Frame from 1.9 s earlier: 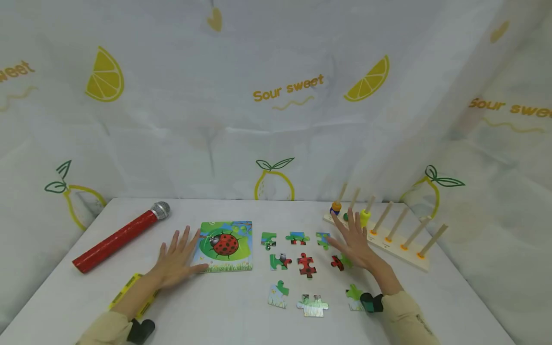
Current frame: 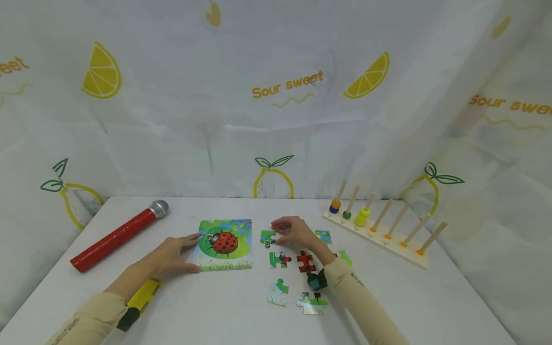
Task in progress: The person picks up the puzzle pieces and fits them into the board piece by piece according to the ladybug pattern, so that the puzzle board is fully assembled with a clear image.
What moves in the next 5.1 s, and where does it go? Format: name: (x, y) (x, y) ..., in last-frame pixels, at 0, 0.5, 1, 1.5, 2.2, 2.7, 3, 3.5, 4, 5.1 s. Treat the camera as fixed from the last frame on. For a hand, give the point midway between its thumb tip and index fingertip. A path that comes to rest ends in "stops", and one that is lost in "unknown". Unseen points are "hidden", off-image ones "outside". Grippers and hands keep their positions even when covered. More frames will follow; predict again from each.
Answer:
green corner puzzle piece with antenna: (267, 238) (267, 238) (267, 236) (263, 230) (245, 231) (233, 231) (224, 230) (216, 229) (210, 229) (208, 228)
right hand: (280, 235) (278, 235) (277, 238) (275, 230) (259, 230) (246, 230) (237, 230) (228, 231) (225, 230) (222, 233)

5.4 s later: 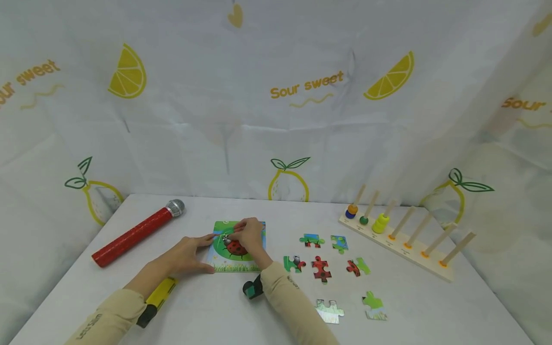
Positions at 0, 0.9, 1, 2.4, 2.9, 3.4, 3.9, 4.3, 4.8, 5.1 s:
right hand: (237, 233) (254, 227) (260, 227) (328, 225) (329, 234) (325, 239) (322, 238) stops

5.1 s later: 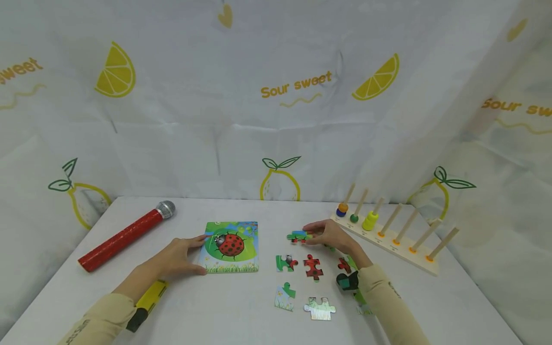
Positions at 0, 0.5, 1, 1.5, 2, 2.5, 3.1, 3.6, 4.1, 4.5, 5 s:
blue, green and red edge puzzle piece: (299, 236) (298, 231) (296, 230) (288, 229) (275, 228) (261, 228) (248, 228) (239, 227) (235, 228) stops
right hand: (311, 237) (312, 233) (309, 231) (301, 230) (288, 229) (274, 229) (259, 228) (250, 229) (244, 229) stops

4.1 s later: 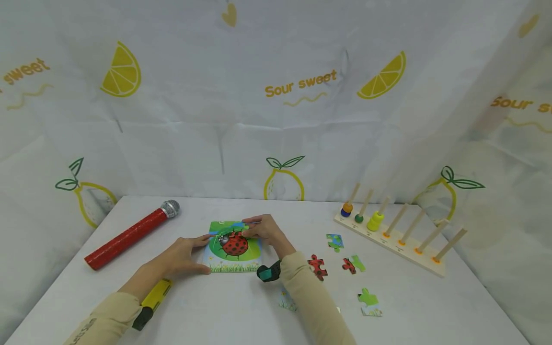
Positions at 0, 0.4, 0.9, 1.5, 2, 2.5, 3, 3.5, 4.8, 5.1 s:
right hand: (248, 229) (246, 231) (246, 231) (246, 232) (248, 233) (249, 232) (252, 231) (284, 225) (346, 241) (346, 241)

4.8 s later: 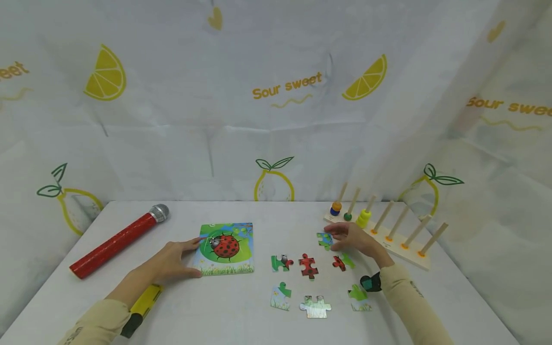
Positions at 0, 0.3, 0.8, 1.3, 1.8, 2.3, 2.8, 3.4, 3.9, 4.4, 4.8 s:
blue and green corner puzzle piece: (325, 240) (325, 240) (324, 233) (309, 234) (288, 231) (267, 227) (247, 230) (240, 233) stops
right hand: (335, 239) (335, 239) (335, 232) (320, 232) (300, 229) (278, 226) (258, 228) (254, 229) (251, 231) stops

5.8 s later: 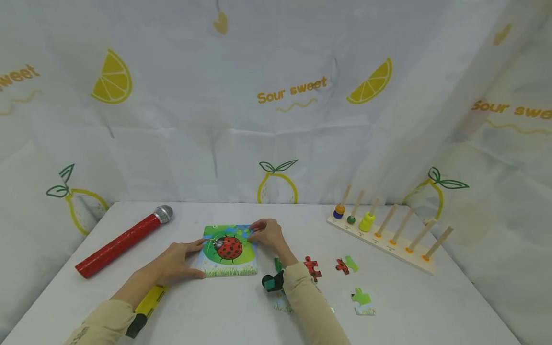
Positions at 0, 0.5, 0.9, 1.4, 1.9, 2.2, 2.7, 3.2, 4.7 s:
right hand: (256, 234) (284, 227) (298, 237) (302, 254) (298, 264) (297, 265) (294, 265) (291, 265) (282, 259)

